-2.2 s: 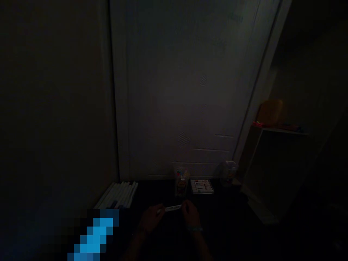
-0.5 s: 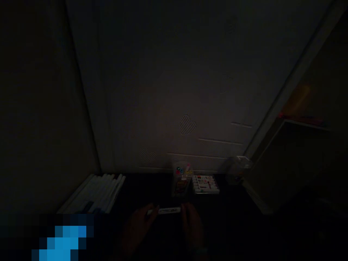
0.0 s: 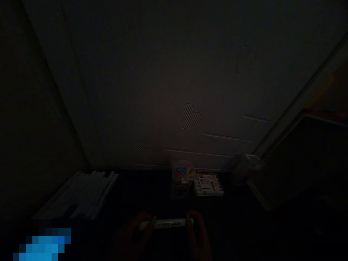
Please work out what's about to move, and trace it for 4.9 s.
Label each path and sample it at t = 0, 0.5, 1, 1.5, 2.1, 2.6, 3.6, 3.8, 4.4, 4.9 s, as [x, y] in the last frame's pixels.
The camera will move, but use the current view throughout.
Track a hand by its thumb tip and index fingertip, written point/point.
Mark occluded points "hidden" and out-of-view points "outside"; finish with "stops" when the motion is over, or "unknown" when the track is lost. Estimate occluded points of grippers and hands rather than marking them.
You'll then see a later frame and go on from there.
white marker pen: [167, 223] [168, 204] [189, 228] [202, 165] [192, 171] hidden hidden hidden hidden hidden
left hand: [153, 222]/[150, 216] [175, 210]/[176, 199] [176, 244]/[180, 226] [157, 233]/[161, 228] [156, 232]/[159, 229] [156, 231]/[158, 230] [156, 233]/[158, 229] [146, 228]/[149, 221] [142, 226]/[143, 221] [142, 224]/[145, 221]
right hand: [189, 220]/[185, 217] [195, 237]/[189, 227] [223, 205]/[213, 193] [218, 153]/[216, 149] [200, 162]/[200, 158] [196, 174]/[194, 166] [171, 229]/[164, 224] [178, 229]/[172, 222] [172, 235]/[164, 231] [173, 234]/[164, 231]

